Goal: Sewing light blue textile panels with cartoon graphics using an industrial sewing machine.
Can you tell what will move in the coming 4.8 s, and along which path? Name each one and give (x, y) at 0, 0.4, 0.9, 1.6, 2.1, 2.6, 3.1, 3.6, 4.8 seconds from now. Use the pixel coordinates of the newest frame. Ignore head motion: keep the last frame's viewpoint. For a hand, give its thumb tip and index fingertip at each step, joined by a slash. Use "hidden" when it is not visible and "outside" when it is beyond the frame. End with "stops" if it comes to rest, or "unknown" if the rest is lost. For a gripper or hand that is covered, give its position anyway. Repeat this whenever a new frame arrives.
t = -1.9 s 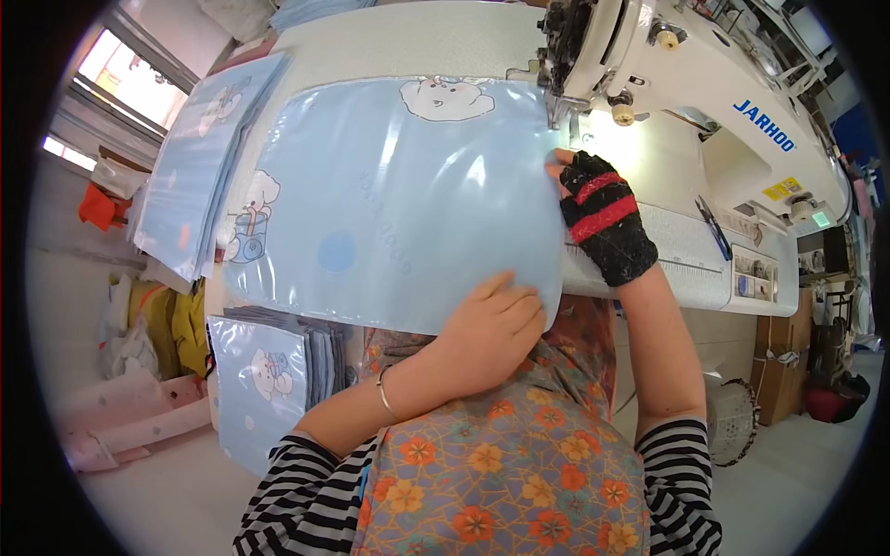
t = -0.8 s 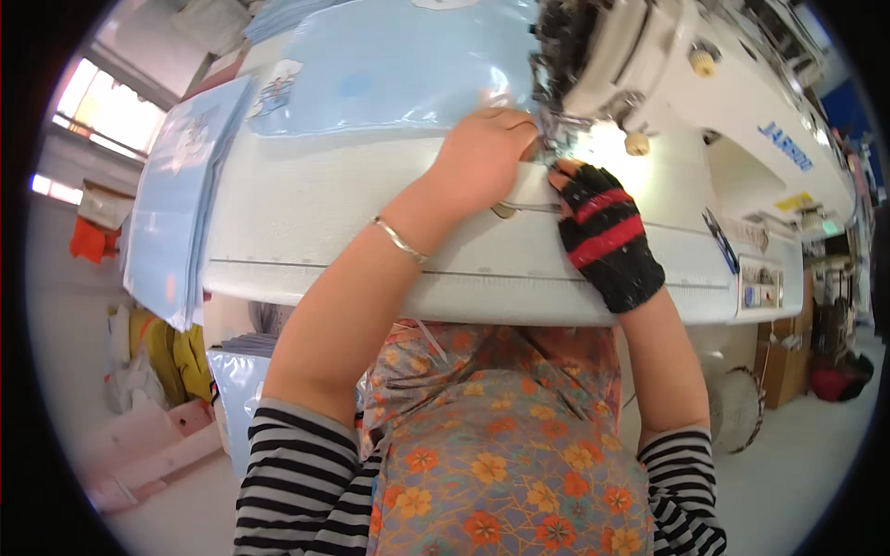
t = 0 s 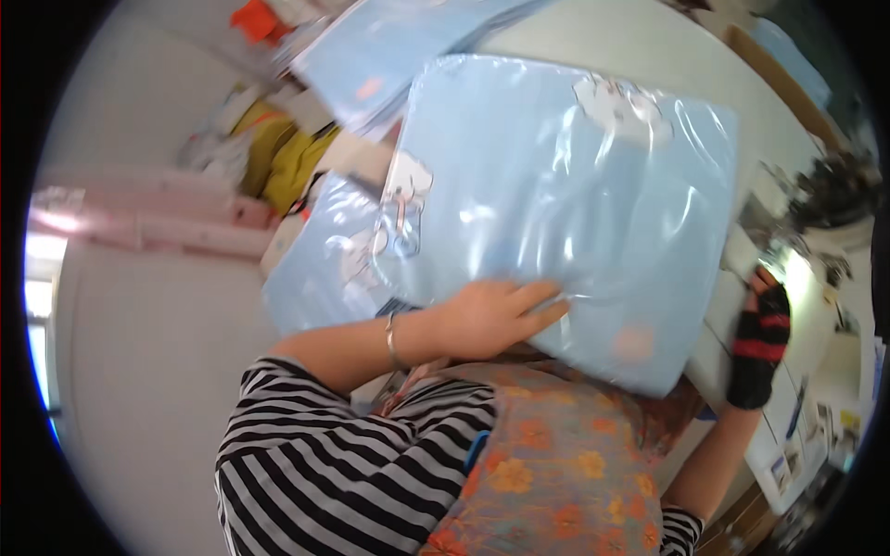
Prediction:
light blue cartoon dog panel: (556, 208) (309, 266) (392, 217) stops
light blue cartoon dog panel: (389, 42) (389, 42) (389, 42) (413, 20) (589, 203) (602, 219) (602, 217) (599, 210) (610, 233)
left hand: (516, 326)/(561, 305) (347, 312)/(353, 284) (408, 72)/(390, 52) (399, 50)/(411, 47) (628, 320)/(639, 315) (707, 152)/(703, 139) (708, 143)/(706, 140) (699, 133)/(701, 131) (730, 261)/(745, 234)
right hand: (754, 292)/(752, 276) (758, 287)/(756, 267) (749, 301)/(749, 282) (747, 304)/(748, 285) (690, 321)/(685, 289) (675, 364)/(674, 328) (670, 356)/(672, 331) (667, 338)/(668, 321) (719, 333)/(727, 306)

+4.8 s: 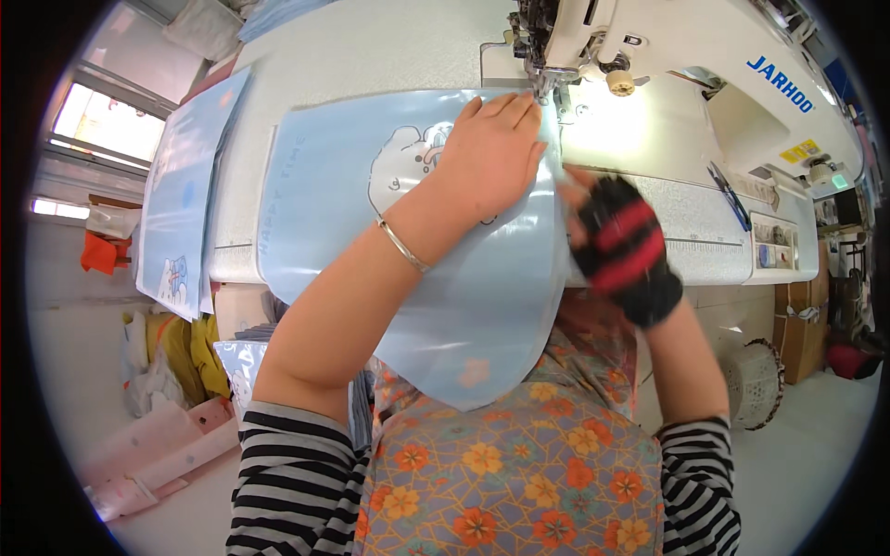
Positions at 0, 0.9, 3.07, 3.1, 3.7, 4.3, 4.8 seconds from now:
light blue cartoon dog panel: (417, 222) (417, 223) (370, 132) (373, 135) (392, 179) (398, 94) (375, 97)
left hand: (538, 146)/(534, 110) (547, 191)/(540, 148) (393, 269)/(404, 239) (402, 279)/(412, 249) (525, 315)/(536, 284) (300, 212)/(322, 168) (328, 229)/(342, 198)
right hand: (582, 219)/(562, 191) (504, 338)/(497, 313) (536, 178)/(537, 128) (537, 177)/(538, 128) (578, 250)/(547, 219) (554, 217)/(535, 182) (539, 182)/(540, 131)

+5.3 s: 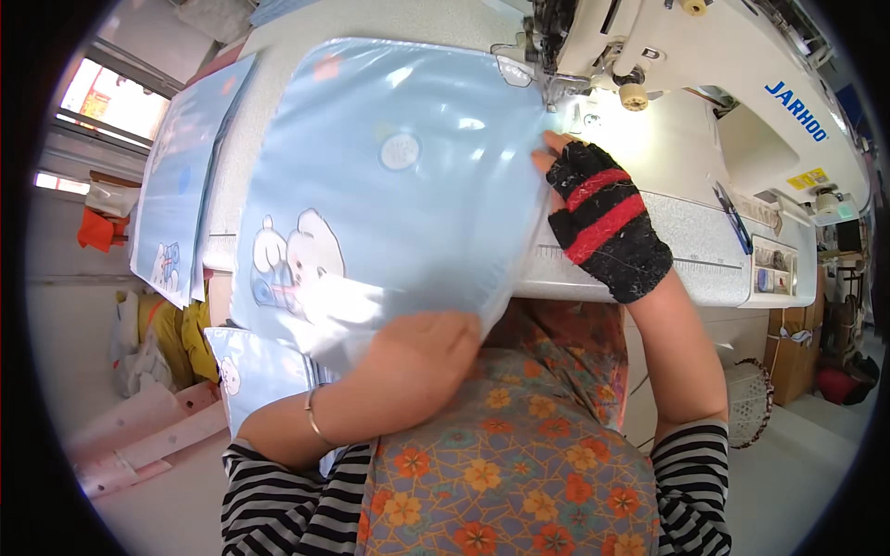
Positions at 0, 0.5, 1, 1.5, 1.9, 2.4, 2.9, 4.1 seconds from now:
light blue cartoon dog panel: (389, 174) (421, 168) (419, 114) (421, 59) (413, 54) (402, 57) (359, 143) (391, 116)
left hand: (458, 364)/(470, 333) (301, 277)/(272, 238) (279, 217)/(265, 188) (289, 124)/(285, 107) (290, 121)/(285, 107) (277, 186)/(290, 159) (333, 325)/(342, 307) (519, 235)/(537, 206)
right hand: (564, 192)/(536, 160) (574, 196)/(551, 169) (568, 198)/(553, 172) (547, 199)/(540, 153) (542, 202)/(539, 150) (538, 203)/(538, 156) (556, 190)/(555, 160) (576, 181)/(553, 166)

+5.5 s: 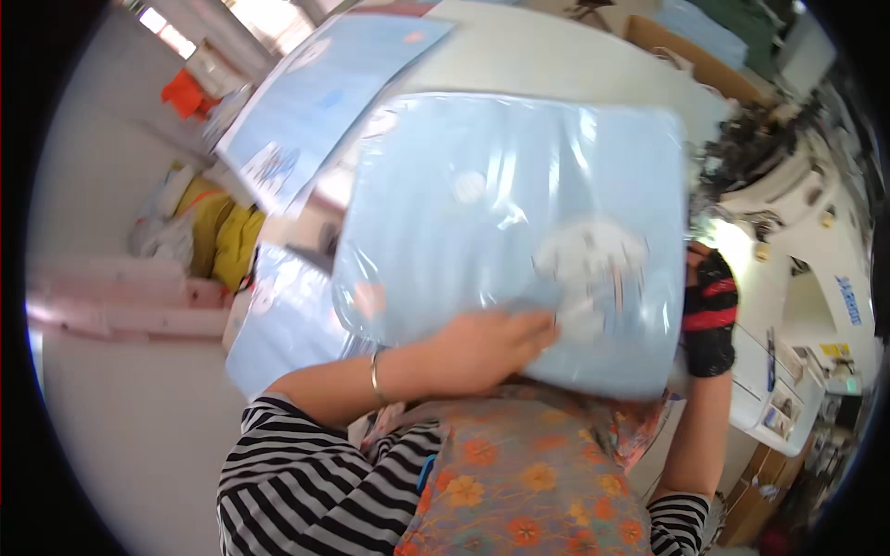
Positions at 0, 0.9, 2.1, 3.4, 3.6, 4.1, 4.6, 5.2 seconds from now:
light blue cartoon dog panel: (515, 229) (294, 300) stops
light blue cartoon dog panel: (320, 100) (320, 100) (322, 93) (521, 231) (521, 232) (514, 225) (517, 223) (513, 237)
left hand: (507, 349)/(547, 326) (351, 263)/(327, 226) (324, 146)/(321, 139) (578, 111)/(567, 100) (576, 102)/(567, 97) (567, 98)/(566, 95) (639, 172)/(644, 149) (643, 197)/(645, 173)
right hand: (692, 261)/(684, 251) (714, 295)/(710, 285) (699, 306)/(696, 292) (620, 349)/(613, 321) (616, 352)/(610, 326) (611, 347)/(602, 323) (610, 346)/(602, 325) (644, 291)/(656, 264)

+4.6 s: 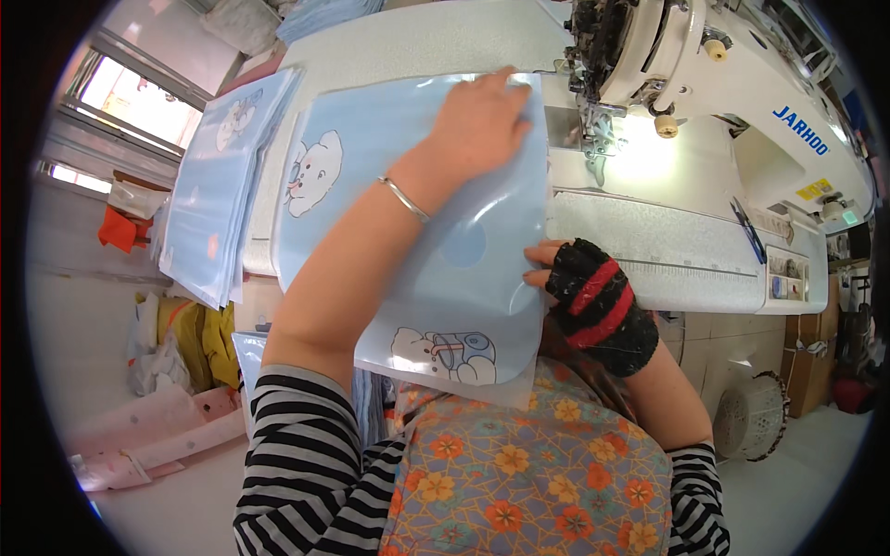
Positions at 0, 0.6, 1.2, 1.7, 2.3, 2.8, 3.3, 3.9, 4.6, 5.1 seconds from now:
light blue cartoon dog panel: (417, 222) (429, 236) (426, 233) (437, 239) (467, 247) (462, 248) (468, 231) (462, 201) (466, 193) (461, 147)
left hand: (515, 115)/(510, 92) (529, 137)/(522, 113) (504, 135)/(516, 112) (541, 156)/(542, 121) (577, 194)/(577, 148) (578, 184)/(574, 142) (567, 211)/(571, 167) (567, 235)/(573, 185) (477, 321)/(501, 283) (356, 258)/(374, 225)
right hand: (559, 295)/(536, 280) (564, 228)/(563, 195) (539, 218)/(533, 197) (554, 236)/(547, 228) (580, 282)/(571, 271) (574, 339)/(579, 296) (551, 349)/(542, 314) (544, 335)/(539, 314) (603, 295)/(596, 268) (579, 291)/(574, 251)

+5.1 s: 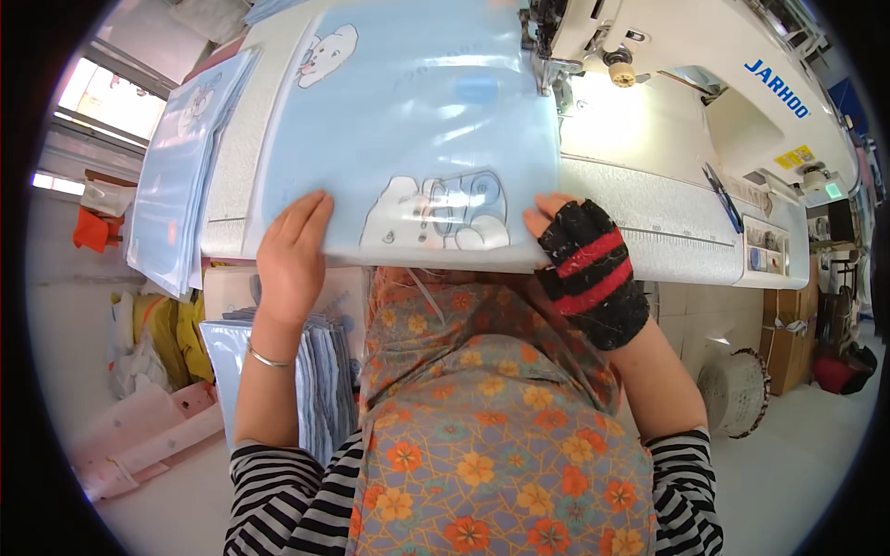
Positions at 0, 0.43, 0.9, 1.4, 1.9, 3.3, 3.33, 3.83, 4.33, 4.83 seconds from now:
light blue cartoon dog panel: (410, 111) (406, 68) (383, 91) (379, 157) (404, 146) (385, 170) (390, 170) (415, 161) (412, 133) (416, 74)
left hand: (308, 233)/(325, 198) (316, 158)/(336, 132) (348, 228)/(360, 187) (462, 327)/(478, 289) (442, 302)/(455, 250) (417, 344)/(431, 304) (427, 351)/(441, 311) (458, 358)/(464, 306) (267, 245)/(248, 212) (277, 154)/(275, 130)
right hand: (541, 261)/(534, 218) (520, 200)/(528, 145) (528, 175)/(538, 125) (558, 180)/(534, 150) (559, 264)/(545, 237) (562, 164)/(546, 135) (564, 163)/(547, 136) (568, 172)/(553, 155) (563, 170)/(548, 154) (562, 177)/(548, 154)

